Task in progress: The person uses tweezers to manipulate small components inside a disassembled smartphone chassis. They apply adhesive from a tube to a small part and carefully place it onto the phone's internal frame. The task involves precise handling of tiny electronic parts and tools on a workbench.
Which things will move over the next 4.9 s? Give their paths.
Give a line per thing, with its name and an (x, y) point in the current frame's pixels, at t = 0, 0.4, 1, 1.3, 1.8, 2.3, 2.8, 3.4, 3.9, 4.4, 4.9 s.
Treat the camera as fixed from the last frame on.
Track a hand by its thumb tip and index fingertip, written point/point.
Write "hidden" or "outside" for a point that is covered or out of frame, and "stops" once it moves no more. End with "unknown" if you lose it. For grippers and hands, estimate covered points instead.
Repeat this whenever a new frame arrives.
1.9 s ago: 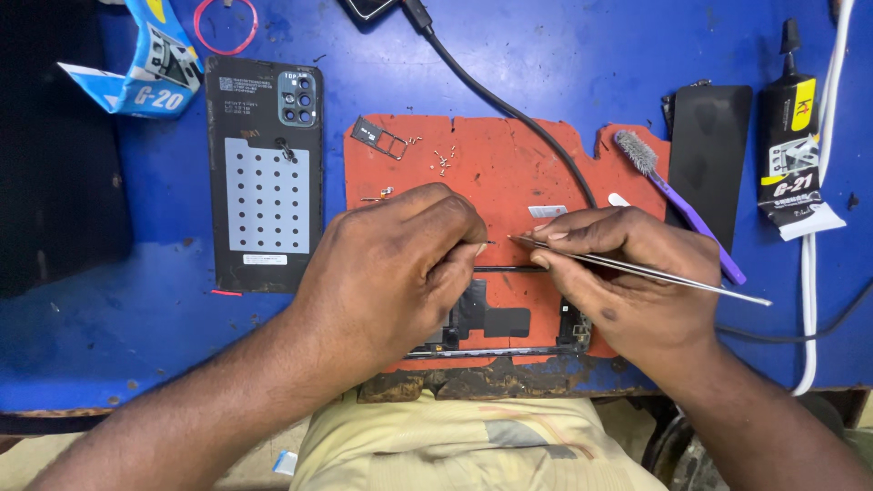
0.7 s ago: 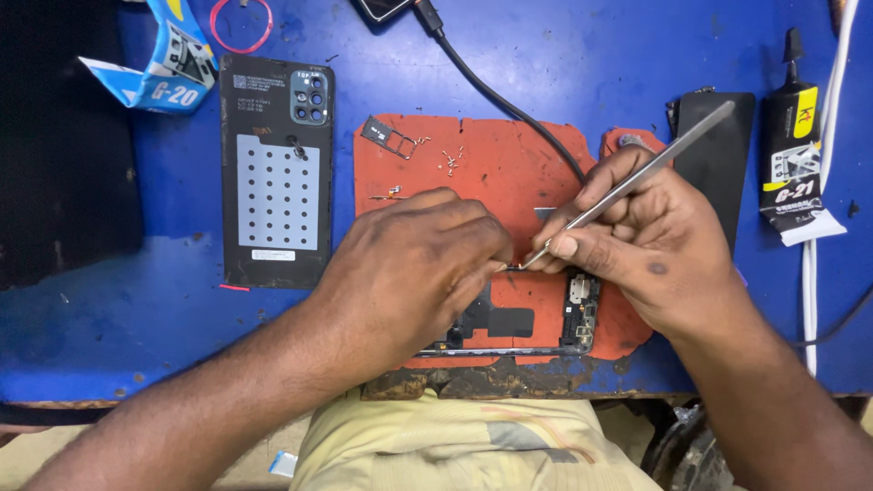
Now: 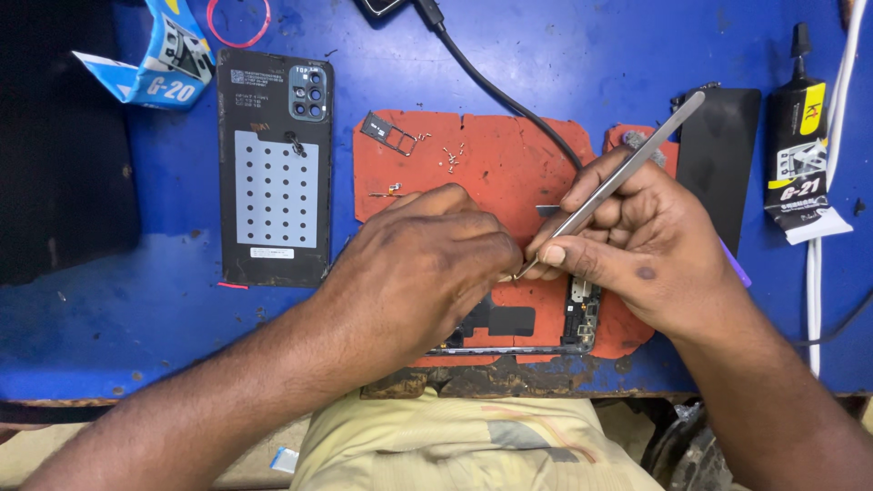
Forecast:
long steel tweezers: (612, 184) (615, 184) (636, 283) (605, 299) (608, 304) (617, 291) (616, 291) (632, 303) (622, 305) (630, 296) (632, 288)
tiny flex cable part: (513, 277) (513, 275) (509, 255) (515, 258) (515, 263) (521, 262) (520, 261) (528, 258) stops
left hand: (493, 289)/(506, 271) (489, 285)/(506, 265) (500, 264)/(489, 252) (502, 263)/(493, 254) (504, 267)/(491, 258) (507, 267)/(497, 257) (504, 266)/(501, 258) (505, 273)/(504, 254) (517, 274)/(517, 255) (516, 268)/(514, 248) (518, 270)/(522, 248)
right hand: (561, 241)/(571, 203) (563, 243)/(575, 202) (563, 254)/(566, 242) (536, 268)/(533, 244) (538, 270)/(532, 249) (534, 273)/(538, 248) (536, 268)/(537, 248) (538, 267)/(546, 244) stops

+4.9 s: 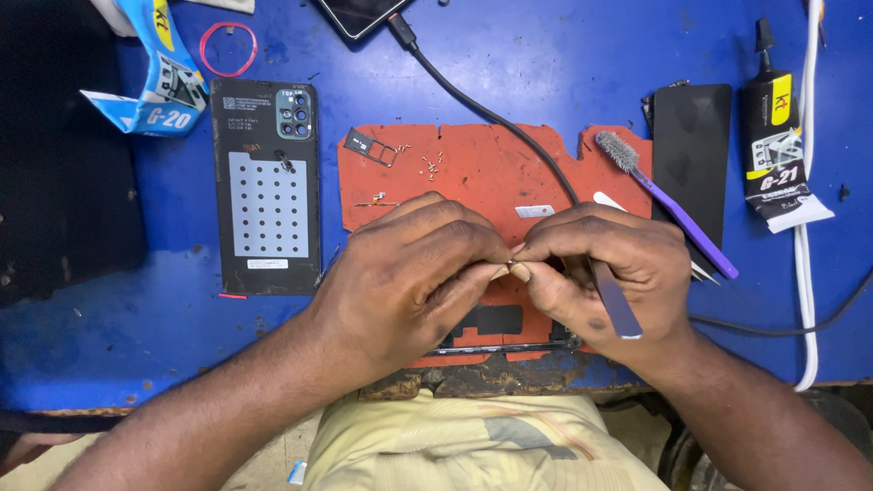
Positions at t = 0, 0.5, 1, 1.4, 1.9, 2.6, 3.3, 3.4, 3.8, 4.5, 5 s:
long steel tweezers: (611, 291) (611, 289) (612, 298) (614, 309) (620, 301) (626, 232) (653, 221) (667, 224) (613, 241) (604, 245) (636, 243)
right hand: (523, 271)/(526, 250) (523, 270)/(525, 252) (520, 268)/(526, 249) (519, 270)/(526, 246) (519, 269)/(527, 245) (528, 263)/(528, 231) (564, 246)/(556, 225) (554, 245)/(550, 234) (530, 263)/(529, 258) (525, 265)/(526, 264) (549, 250)/(541, 244)

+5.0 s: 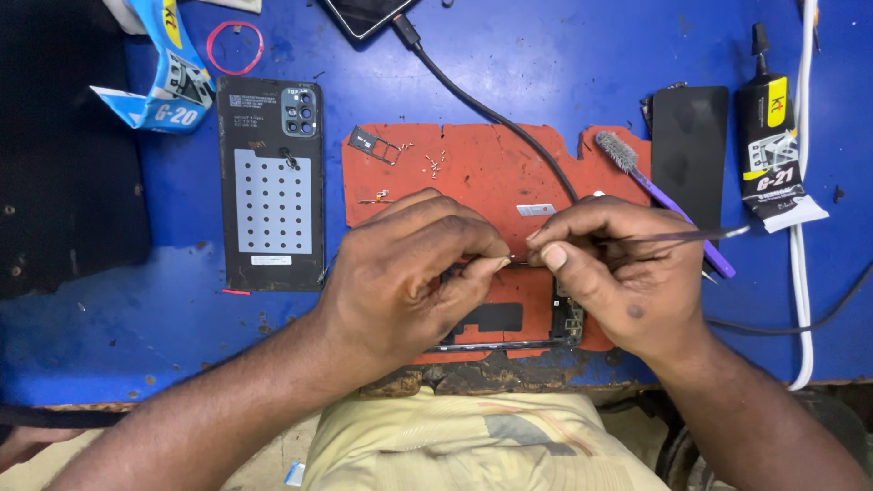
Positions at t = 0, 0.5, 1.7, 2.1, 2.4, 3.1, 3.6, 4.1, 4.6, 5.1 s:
long steel tweezers: (641, 240) (642, 273) (598, 337) (595, 339) (587, 346) (634, 296) (611, 329) (591, 343) (626, 311) (634, 309)
left hand: (497, 267)/(491, 249) (502, 271)/(495, 256) (494, 267)/(487, 262) (493, 268)/(485, 265) (488, 271)/(484, 272) (504, 271)/(498, 255) (493, 271)/(489, 264) (487, 271)/(480, 269) (496, 271)/(492, 262) (494, 271)/(491, 258)
right hand: (554, 247)/(546, 241) (529, 266)/(532, 244) (512, 265)/(523, 251) (512, 266)/(522, 251) (516, 267)/(523, 255) (528, 268)/(534, 247) (520, 270)/(528, 251) (514, 268)/(521, 256) (522, 268)/(533, 249) (521, 270)/(530, 244)

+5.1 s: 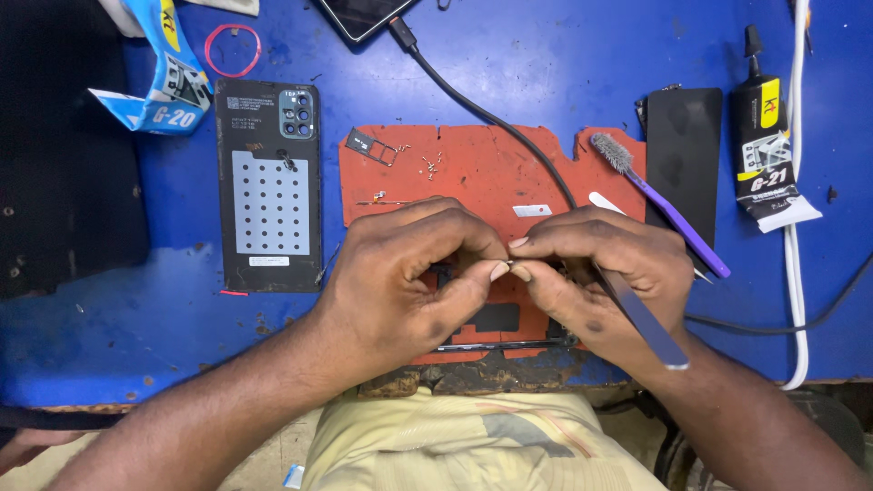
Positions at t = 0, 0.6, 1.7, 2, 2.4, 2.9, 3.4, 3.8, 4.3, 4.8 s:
long steel tweezers: (633, 308) (632, 314) (644, 283) (638, 278) (633, 277) (640, 268) (664, 258) (646, 312) (647, 321) (760, 230)
tiny flex cable part: (510, 262) (509, 263) (510, 256) (510, 256) (512, 257) (512, 254) (511, 252) (514, 258) (514, 259) (477, 241)
left hand: (493, 271)/(489, 258) (490, 272)/(489, 259) (496, 279)/(495, 258) (496, 286)/(502, 258) (493, 285)/(502, 257) (495, 283)/(504, 255) (493, 260)/(491, 246) (497, 266)/(494, 253) (498, 266)/(496, 254) (460, 240)/(460, 231)
right hand: (520, 269)/(529, 244) (517, 273)/(526, 252) (530, 267)/(526, 244) (528, 267)/(526, 248) (524, 270)/(525, 251) (531, 261)/(528, 249) (545, 254)/(543, 235) (526, 267)/(532, 245) (524, 269)/(533, 245) (750, 211)/(674, 250)

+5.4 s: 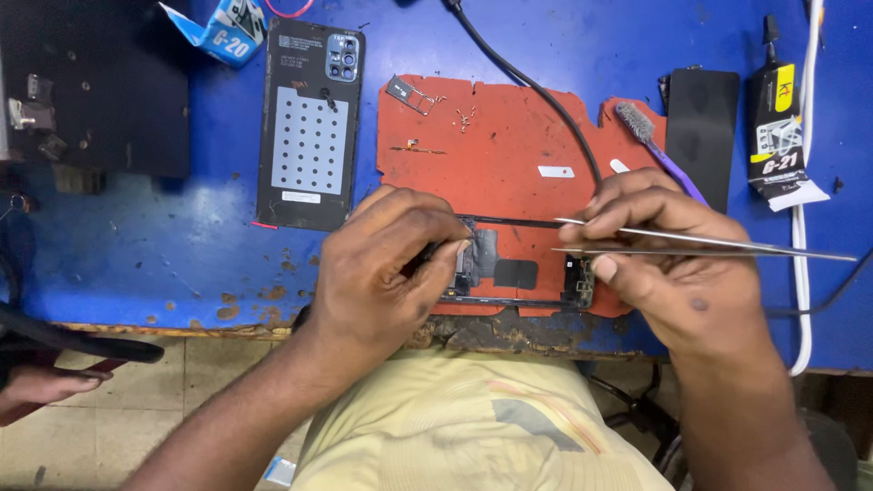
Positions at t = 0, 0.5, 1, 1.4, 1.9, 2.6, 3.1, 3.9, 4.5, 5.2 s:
long steel tweezers: (707, 244) (627, 262) (616, 269) (629, 263) (587, 279) (579, 275) (609, 332) (617, 280) (614, 277) (625, 247)
tiny flex cable part: (471, 239) (478, 242) (478, 246) (476, 244) (459, 248) (460, 245) (483, 257) (481, 255) (481, 256) (493, 234)
left hand: (456, 245)/(455, 235) (464, 248)/(461, 234) (464, 252)/(466, 237) (461, 251)/(462, 236) (427, 234)/(435, 223) (427, 243)/(438, 230) (474, 268)/(475, 252) (470, 263)/(471, 246) (466, 267)/(471, 244) (481, 283)/(481, 236)
right hand: (599, 258)/(596, 230) (542, 267)/(571, 251) (531, 266)/(556, 249) (545, 263)/(566, 248) (514, 272)/(532, 258) (509, 265)/(524, 255) (514, 287)/(551, 290) (531, 274)/(569, 255) (527, 274)/(562, 252) (548, 249)/(582, 228)

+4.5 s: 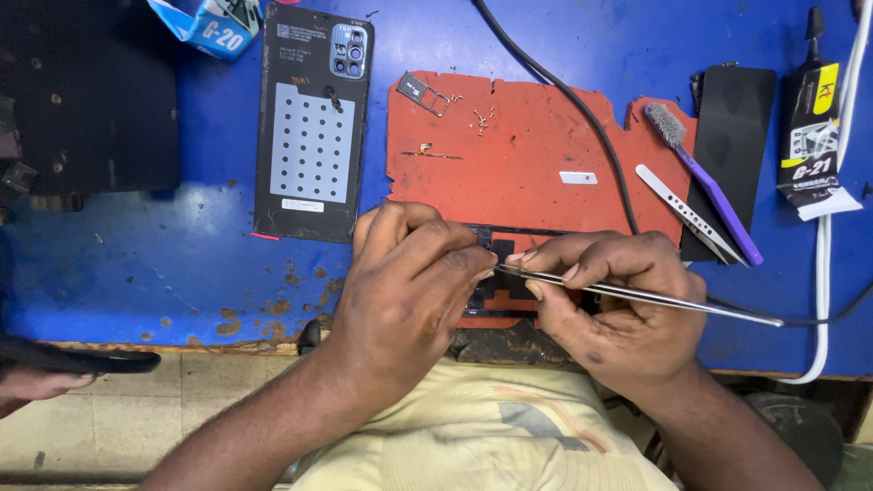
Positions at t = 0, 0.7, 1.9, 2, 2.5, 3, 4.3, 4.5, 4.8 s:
long steel tweezers: (637, 295) (646, 261) (646, 251) (648, 254) (639, 255) (656, 248) (652, 209) stops
tiny flex cable part: (495, 267) (505, 241) (510, 230) stops
left hand: (479, 278)/(486, 255) (494, 295)/(497, 247) (488, 297)/(500, 237) (487, 296)/(499, 235) (490, 297)/(501, 239) (493, 329)/(497, 243) (502, 344)/(485, 198) stops
right hand: (541, 286)/(582, 266) (563, 258)/(602, 239) (562, 250)/(605, 228) (566, 250)/(607, 231) (562, 247)/(600, 230) (572, 244)/(611, 235) (572, 229)/(595, 211) (570, 227)/(596, 216) (573, 232)/(593, 223)

